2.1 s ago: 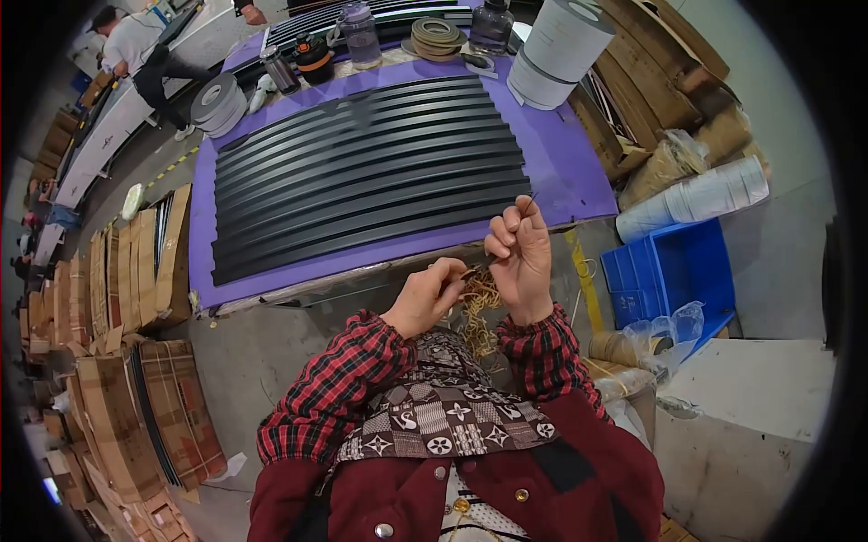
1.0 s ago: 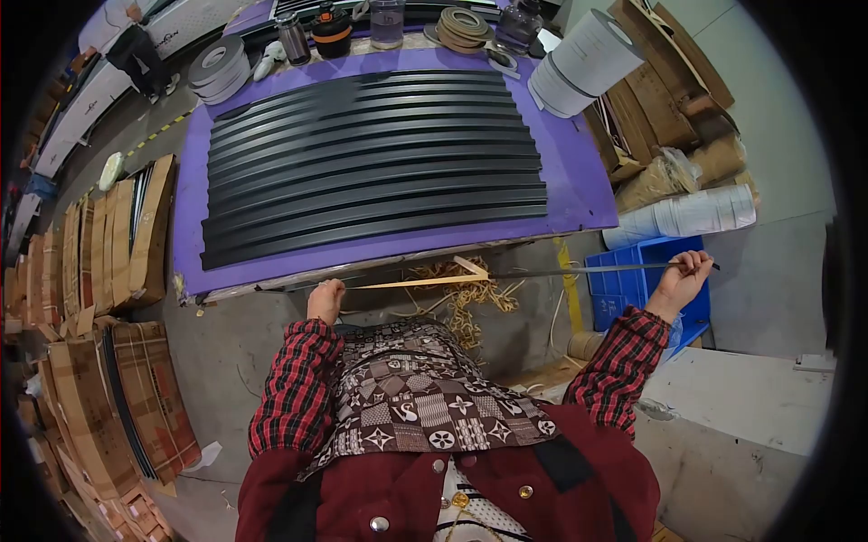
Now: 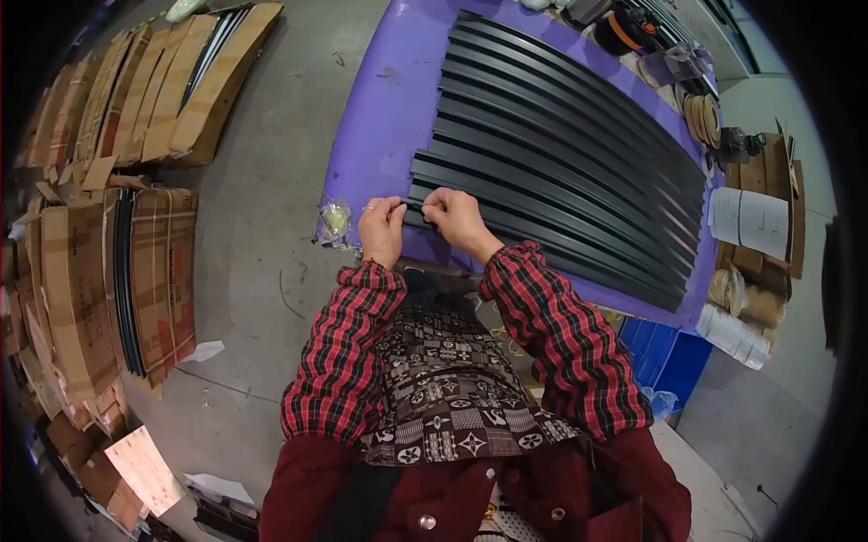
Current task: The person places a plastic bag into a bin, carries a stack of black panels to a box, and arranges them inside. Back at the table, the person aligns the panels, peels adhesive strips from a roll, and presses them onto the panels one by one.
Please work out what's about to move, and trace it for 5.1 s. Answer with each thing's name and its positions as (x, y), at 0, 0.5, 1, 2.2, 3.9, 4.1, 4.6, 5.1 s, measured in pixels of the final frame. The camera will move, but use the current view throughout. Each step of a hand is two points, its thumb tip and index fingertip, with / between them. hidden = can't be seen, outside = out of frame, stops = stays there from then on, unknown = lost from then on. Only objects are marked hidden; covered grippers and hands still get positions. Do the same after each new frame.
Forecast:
black adhesive strip: (415, 206) (412, 201) (453, 228) (520, 244) (586, 227) (574, 256) hidden hidden
left hand: (402, 208)/(397, 204) (405, 206)/(399, 202) (404, 205)/(398, 203) (394, 200)/(391, 200) (552, 226)/(554, 224) (580, 246)/(578, 238) (613, 328)/(624, 319) (698, 214)/(697, 211)
right hand: (427, 209)/(428, 209) (416, 204)/(419, 206) (507, 260)/(506, 251) (597, 274)/(599, 275) (604, 260)/(601, 264) (653, 369)/(656, 362) (591, 444)/(595, 443) (601, 411)/(603, 407)

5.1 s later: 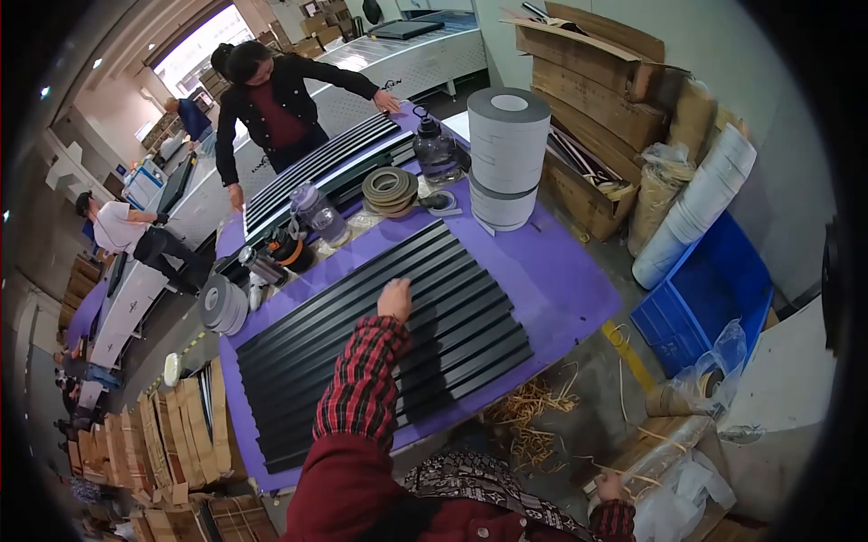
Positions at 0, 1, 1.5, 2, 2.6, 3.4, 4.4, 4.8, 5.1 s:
roll of black adhesive tape with yellow backing: (388, 184) (516, 326) (501, 358) (504, 388) (562, 376) (652, 416) (695, 401) hidden hidden
black adhesive strip: hidden hidden hidden (449, 402) (373, 427) (484, 437) (458, 436) (453, 399) (443, 422)
left hand: (406, 290)/(408, 287) (462, 285)/(470, 281) (464, 365)/(467, 353) (435, 417)/(439, 407) (304, 426)/(305, 423) (337, 378)/(343, 388) (230, 382)/(236, 383) (473, 424)/(486, 423) (428, 429)/(438, 428)
right hand: (597, 482)/(601, 473) (461, 305)/(472, 293) (467, 348)/(469, 347) (458, 424)/(456, 401) (478, 432)/(485, 399) (639, 451)/(647, 422) (671, 411)/(680, 403) (459, 405)/(450, 399) (457, 422)/(449, 409)

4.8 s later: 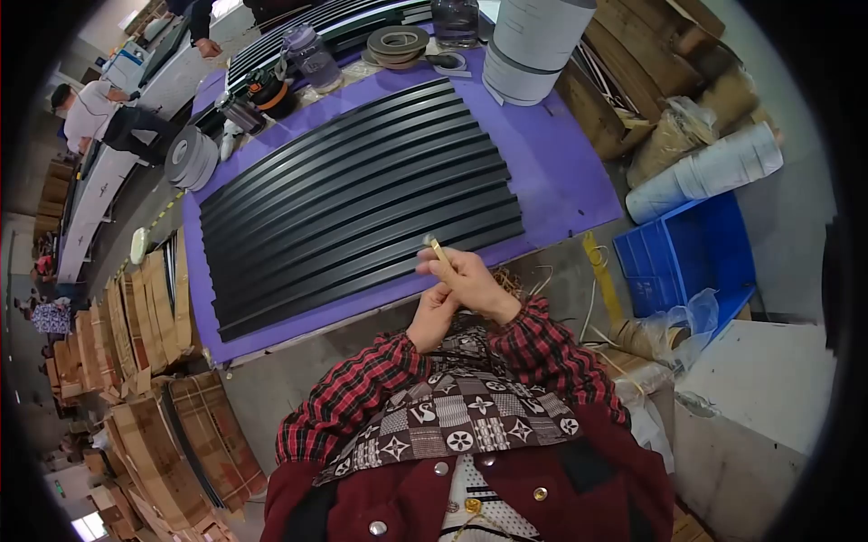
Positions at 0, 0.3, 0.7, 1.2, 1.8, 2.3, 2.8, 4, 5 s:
black adhesive strip: (438, 253) (422, 279) (414, 297) (410, 299) (480, 255) (582, 240) (601, 222) (556, 250) (544, 237)
left hand: (457, 287)/(470, 289) (404, 284)/(415, 287) (403, 289)/(408, 299) (399, 295)/(409, 303) (377, 288)/(385, 291) (369, 264)/(378, 261) (505, 300)/(491, 292) (528, 213)/(528, 204) (527, 240)/(531, 224)
right hand: (444, 261)/(434, 253) (438, 283)/(431, 264) (417, 300)/(413, 292) (417, 306)/(416, 292) (570, 230)/(565, 225) (674, 190)/(677, 183) (662, 161)/(662, 141) (590, 269)/(588, 268) (550, 247)/(544, 244)

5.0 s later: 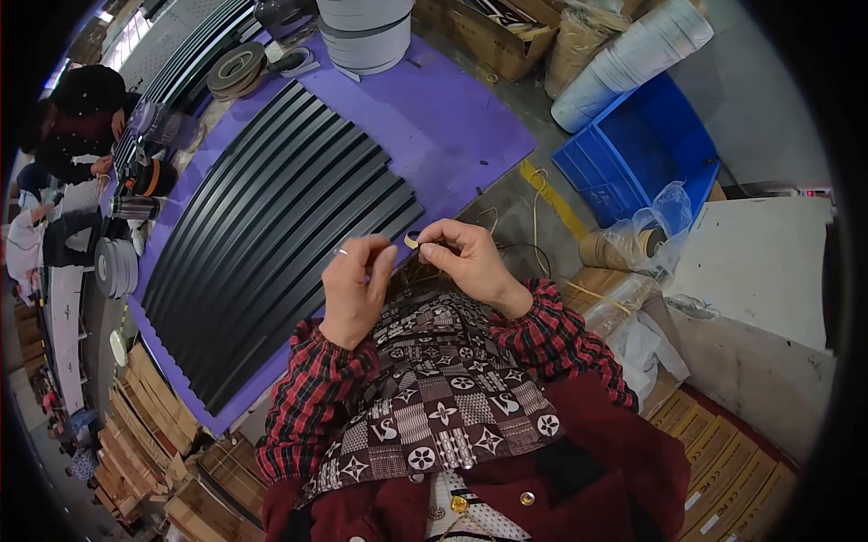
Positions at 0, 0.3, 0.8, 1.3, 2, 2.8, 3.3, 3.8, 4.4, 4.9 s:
black adhesive strip: (412, 243) (407, 256) (439, 229) (500, 216) (352, 279) (289, 314) (296, 306) (262, 340) (259, 337) (287, 315)
left hand: (391, 256)/(387, 238) (402, 263)/(400, 255) (324, 256)/(331, 262) (297, 293)/(302, 298) (350, 273)/(349, 253) (300, 316)/(303, 311) (279, 333)/(271, 328) (263, 340)/(259, 338) stops
right hand: (424, 250)/(419, 247) (417, 262)/(415, 254) (565, 211)/(552, 207) (754, 177)/(749, 141) (367, 281)/(369, 288) (325, 314)/(307, 287) (336, 266)/(334, 265) (267, 337)/(273, 331) (268, 334)/(272, 329) (342, 285)/(326, 282)

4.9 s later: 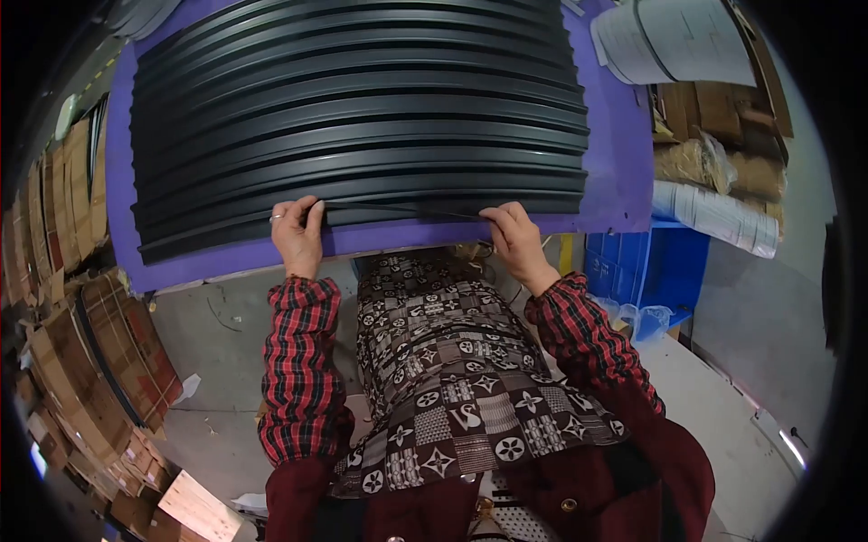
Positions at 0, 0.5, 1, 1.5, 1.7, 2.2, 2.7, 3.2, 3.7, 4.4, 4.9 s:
black adhesive strip: (404, 207) (479, 196) (483, 195) (484, 195) (506, 193) (487, 198) (487, 198) hidden hidden hidden hidden
black adhesive strip: hidden hidden hidden hidden hidden hidden hidden (602, 204) (578, 290) (634, 395) (669, 320)
left hand: (319, 204)/(313, 200) (311, 204)/(307, 201) (309, 203)/(302, 200) (309, 204)/(303, 201) (393, 180)/(391, 175) (576, 196)/(572, 190) (578, 195)/(573, 189) (582, 219)/(584, 201) (548, 307)/(548, 301) (478, 370)/(491, 342) (327, 290)/(328, 276)
right hand: (496, 225)/(487, 210) (584, 210)/(581, 206) (581, 198)/(585, 196) (580, 195)/(585, 192) (583, 198)/(585, 193) (585, 199)/(587, 196) (586, 198)/(587, 193) (622, 213)/(618, 198) (602, 305)/(615, 279) (707, 435)/(727, 423) (764, 341)/(765, 336)

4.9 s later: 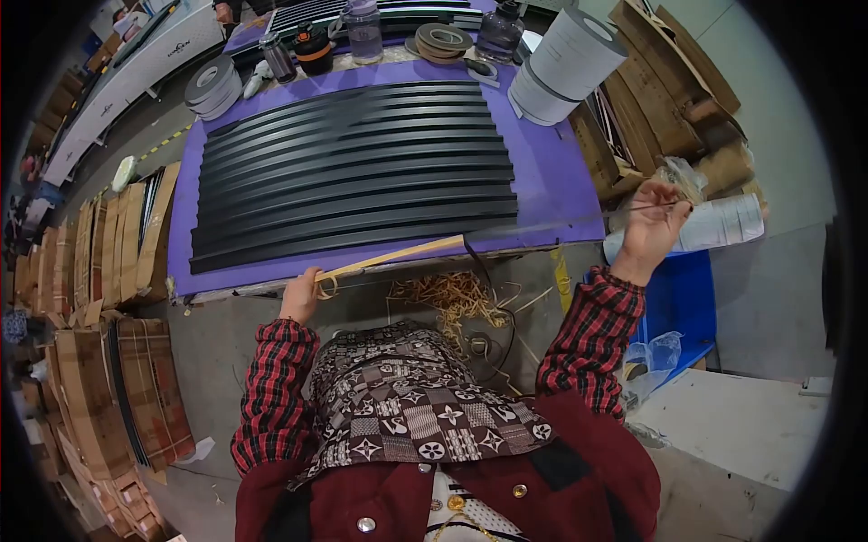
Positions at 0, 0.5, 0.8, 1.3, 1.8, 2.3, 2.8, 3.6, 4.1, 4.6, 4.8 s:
black adhesive strip: (556, 222) (554, 202) (204, 67) (197, 248) (197, 246) (240, 233) (264, 235) (269, 235) (281, 217) (419, 192) (449, 209)
left hand: (317, 278)/(320, 271) (322, 306)/(319, 302) (212, 253)/(210, 251) (194, 250)/(194, 251) (192, 246)/(195, 249) (195, 250)/(198, 253) (193, 252)/(196, 255) (192, 252)/(195, 255) (192, 252)/(195, 256) (477, 219)/(472, 198) (542, 214)/(530, 194)
right hand: (688, 204)/(684, 199) (760, 118)/(755, 115) (204, 53)/(204, 57) (196, 243)/(200, 244) (199, 246)/(203, 247) (294, 223)/(284, 212) (327, 207)/(328, 208) (342, 213)/(348, 215) (431, 170)/(433, 170) (683, 171)/(682, 167) (703, 204)/(702, 202)

